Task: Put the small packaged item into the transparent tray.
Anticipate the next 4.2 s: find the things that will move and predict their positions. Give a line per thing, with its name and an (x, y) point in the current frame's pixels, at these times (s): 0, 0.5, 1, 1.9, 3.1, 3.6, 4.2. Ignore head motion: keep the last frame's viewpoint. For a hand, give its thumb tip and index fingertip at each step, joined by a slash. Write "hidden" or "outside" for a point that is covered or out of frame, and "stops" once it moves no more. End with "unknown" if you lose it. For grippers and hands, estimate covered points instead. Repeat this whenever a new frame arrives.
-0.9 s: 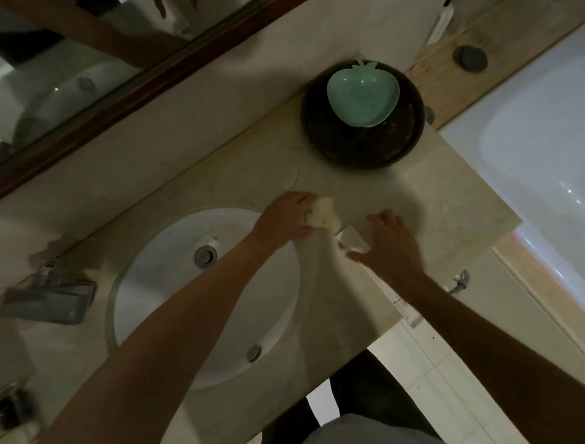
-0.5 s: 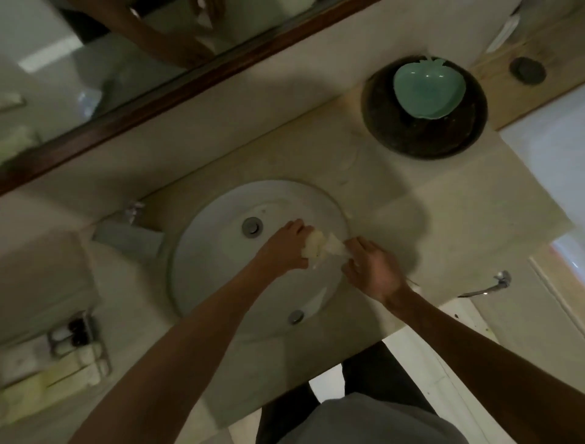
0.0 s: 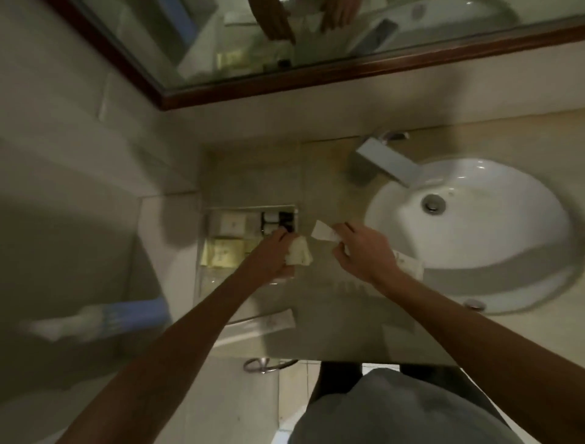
small cream sachet: (297, 251) (262, 256) (260, 258) (254, 261) hidden hidden hidden
long white toiletry packet: (367, 250) (326, 250) (249, 243) (244, 245) stops
long white toiletry packet: (254, 328) (254, 328) (254, 328) (258, 321) (248, 262) stops
left hand: (292, 271)/(293, 236) (258, 273)/(263, 240) (210, 272)/(202, 269) (245, 331)/(240, 318) (255, 285)/(239, 239) (245, 286)/(233, 230) (229, 286)/(198, 228)
right hand: (339, 245)/(336, 230) (298, 247)/(298, 236) (225, 248)/(220, 226) (273, 320)/(271, 308) (252, 256)/(268, 222) (261, 261)/(276, 222) (276, 279)/(298, 221)

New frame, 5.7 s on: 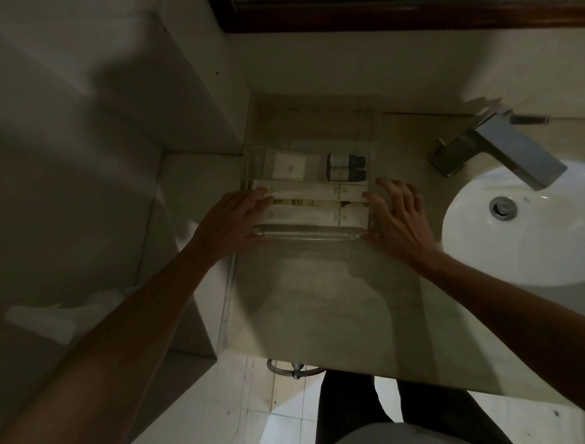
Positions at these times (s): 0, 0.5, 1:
transparent toiletry tray: (309, 193) (310, 189) (311, 164)
left hand: (262, 238)/(266, 196) (265, 225)/(281, 205) (262, 202)/(266, 164)
right hand: (356, 235)/(368, 189) (363, 229)/(345, 202) (355, 204)/(352, 166)

